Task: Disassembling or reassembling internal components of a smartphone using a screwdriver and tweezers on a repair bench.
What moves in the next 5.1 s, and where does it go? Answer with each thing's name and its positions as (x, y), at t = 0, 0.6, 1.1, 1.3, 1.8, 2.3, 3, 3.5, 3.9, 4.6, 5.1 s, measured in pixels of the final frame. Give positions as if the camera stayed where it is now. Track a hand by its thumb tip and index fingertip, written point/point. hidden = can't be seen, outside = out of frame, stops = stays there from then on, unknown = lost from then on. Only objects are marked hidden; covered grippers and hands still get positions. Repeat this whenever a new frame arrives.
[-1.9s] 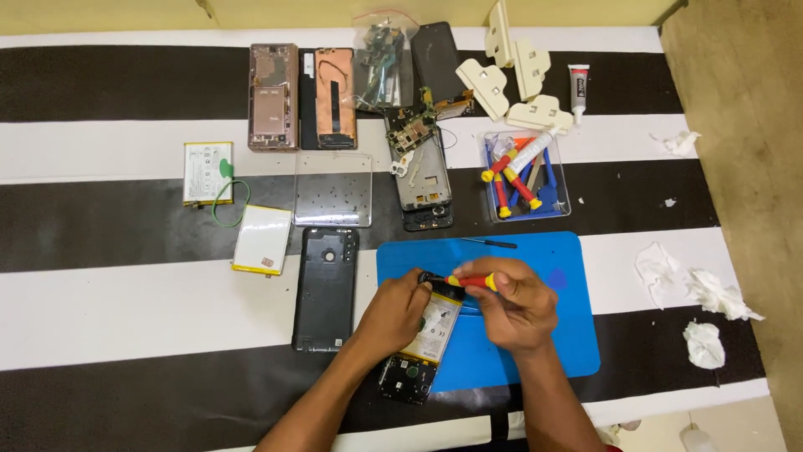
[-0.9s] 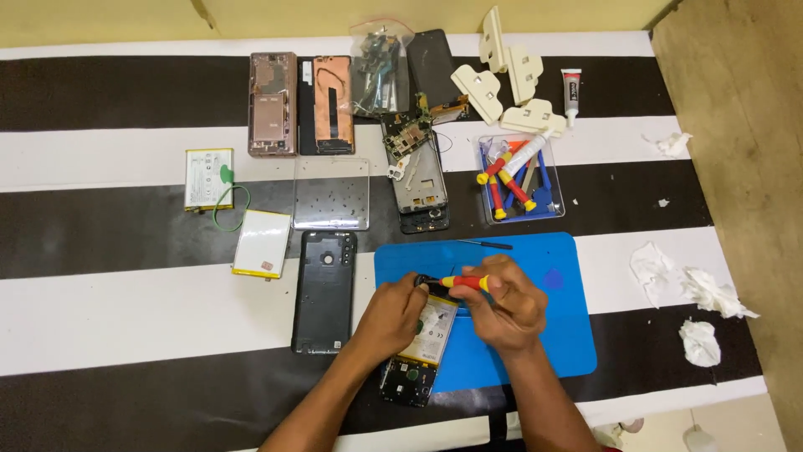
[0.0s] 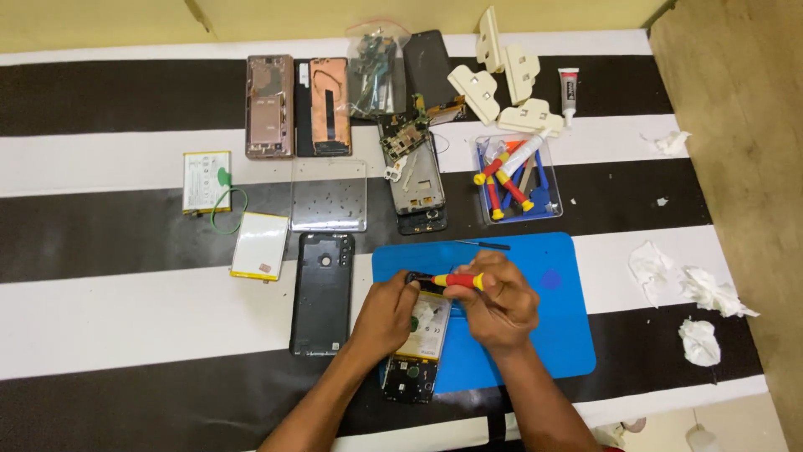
right hand: (448, 290)/(472, 282) (443, 290)/(472, 265) (459, 285)/(479, 276) (449, 293)/(474, 286) (444, 291)/(469, 276) (438, 294)/(448, 287) (446, 283)/(475, 262) (445, 297)/(463, 287) (452, 289)/(466, 285) (451, 289)/(466, 291) (451, 293)/(474, 291)

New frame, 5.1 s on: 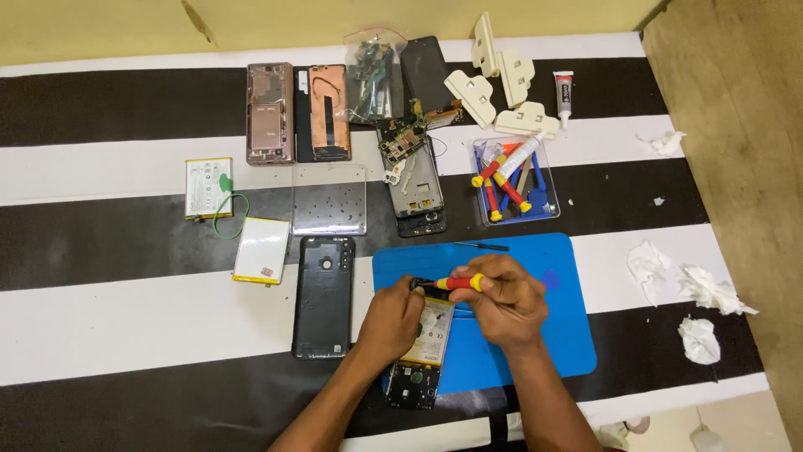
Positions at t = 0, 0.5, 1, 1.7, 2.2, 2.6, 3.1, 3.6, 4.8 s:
red and yellow screwdriver: (455, 282) (454, 286) (455, 286) (458, 286) (462, 283) (471, 274) (470, 271) (467, 272) (476, 285)
left hand: (418, 289)/(424, 302) (418, 286)/(423, 303) (418, 284)/(424, 304) (416, 291)/(426, 303) (407, 292)/(423, 307) (412, 295)/(431, 305) (419, 293)/(436, 293) (421, 296)/(434, 293) (424, 296)/(446, 277)
right hand: (452, 293)/(476, 291) (452, 293)/(475, 294) (457, 290)/(474, 295) (451, 292)/(483, 293) (461, 288)/(475, 286) (476, 281)/(500, 269) (482, 272)/(509, 262) (478, 276)/(504, 261) (486, 295)/(515, 284)

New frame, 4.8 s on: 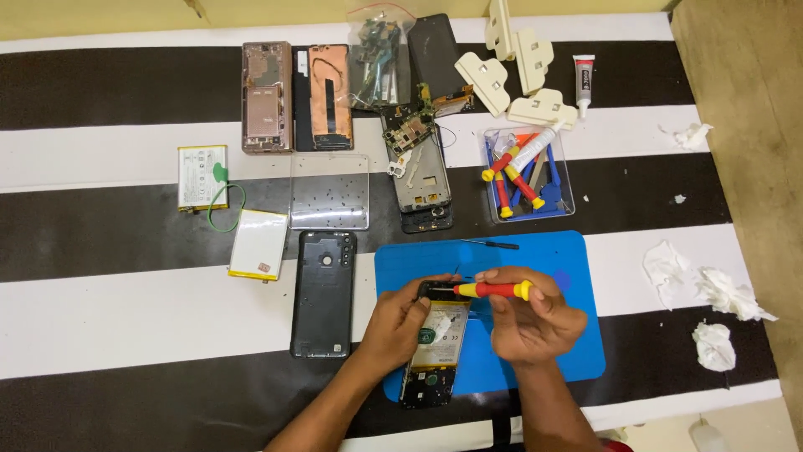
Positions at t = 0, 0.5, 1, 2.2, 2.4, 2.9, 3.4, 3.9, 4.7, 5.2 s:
red and yellow screwdriver: (486, 290) (483, 291) (508, 258) (508, 271) (489, 277) (479, 279) (454, 290) (459, 289) (453, 290) (467, 281)
left hand: (429, 296)/(453, 277) (421, 296)/(443, 299) (430, 299)/(430, 315) (421, 289)/(436, 302) (422, 285)/(436, 302) (422, 284)/(434, 301) (421, 284)/(430, 302) (421, 281)/(431, 298) (422, 290)/(432, 293) (422, 291)/(430, 293)
right hand: (495, 300)/(529, 292) (492, 293)/(526, 292) (501, 269)/(499, 252) (521, 270)/(554, 241) (498, 279)/(534, 258) (480, 275)/(509, 262) (456, 295)/(462, 295) (468, 288)/(472, 286) (455, 293)/(462, 288) (468, 286)/(491, 269)

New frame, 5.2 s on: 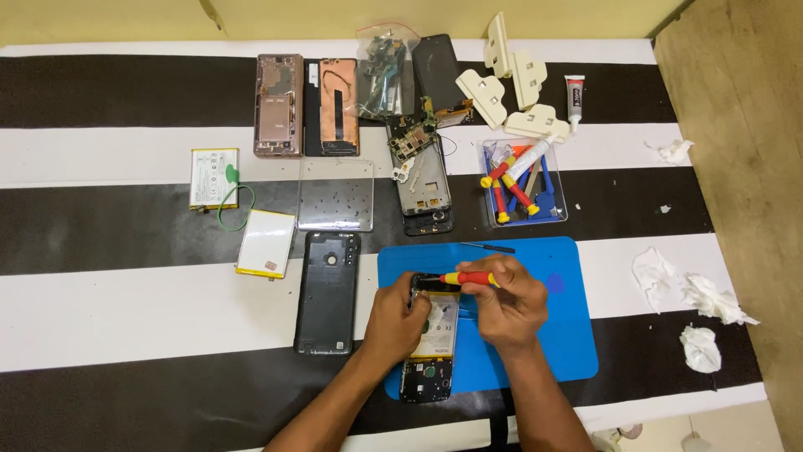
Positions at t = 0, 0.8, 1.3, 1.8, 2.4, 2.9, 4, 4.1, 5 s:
opened smartphone with exposed battery: (432, 338) (432, 332) (428, 334) (423, 333) (424, 318) (409, 317) (339, 294) (345, 295) (415, 323)
red and yellow screwdriver: (467, 277) (489, 267) (528, 248) (476, 270) (417, 252) (377, 258) (383, 276) (390, 274) (489, 252)
left hand: (422, 291)/(430, 293) (425, 280)/(439, 288) (415, 286)/(431, 290) (406, 284)/(423, 284) (413, 271)/(428, 271) (387, 270)/(404, 268) (303, 251)/(321, 236) (314, 250)/(330, 237) (429, 280)/(418, 277)
right hand: (468, 283)/(490, 265) (500, 271)/(530, 254) (551, 250)/(580, 229) (480, 255)/(485, 227) (457, 273)/(452, 227) (404, 277)/(403, 253) (384, 288)/(379, 263) (392, 284)/(388, 254) (474, 264)/(520, 234)

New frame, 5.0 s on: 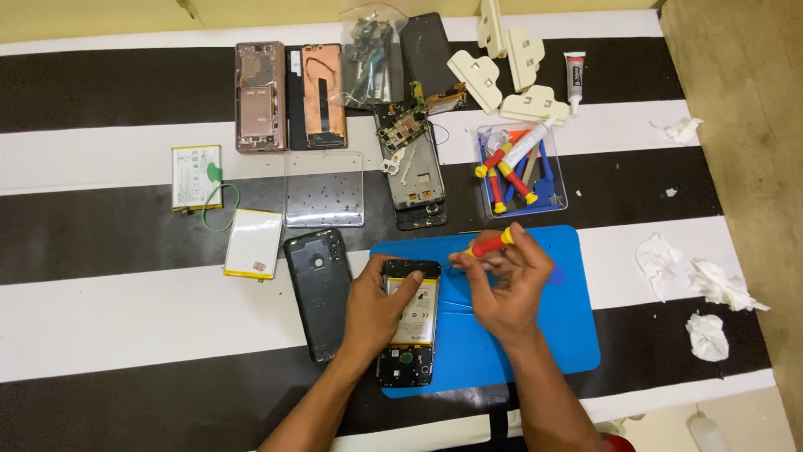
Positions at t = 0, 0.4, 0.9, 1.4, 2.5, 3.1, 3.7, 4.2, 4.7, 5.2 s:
red and yellow screwdriver: (484, 247) (472, 263) (458, 275) (471, 274) (469, 270) (467, 272) (480, 268) (483, 269) (483, 270) (475, 269)
right hand: (469, 259)/(516, 228) (462, 266)/(503, 234) (443, 283)/(465, 265) (460, 278)/(492, 267) (459, 279)/(488, 263) (480, 263)/(480, 267) (477, 264)/(508, 268) (488, 266)/(508, 270) (486, 271)/(507, 266) (460, 278)/(496, 268)

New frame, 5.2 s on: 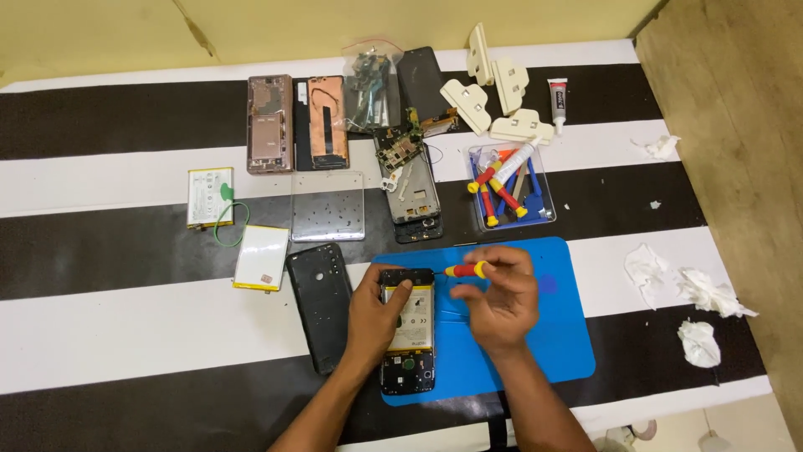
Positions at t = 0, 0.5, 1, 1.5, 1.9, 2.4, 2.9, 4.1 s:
red and yellow screwdriver: (463, 270) (475, 267) (458, 286) (458, 286) (458, 286) (458, 286) (458, 286) (464, 271)
left hand: (410, 284)/(409, 278) (411, 284)/(408, 279) (409, 282)/(408, 278) (410, 283)/(406, 279) (411, 284)/(408, 278) (396, 296)/(394, 289) (408, 292)/(407, 280) (409, 289)/(414, 276)
right hand: (453, 284)/(486, 274) (477, 251)/(480, 230) (442, 279)/(439, 277) (438, 278)/(438, 276) (441, 279)/(442, 277) (339, 319)/(348, 303) (339, 306)/(344, 308) (467, 280)/(464, 248)

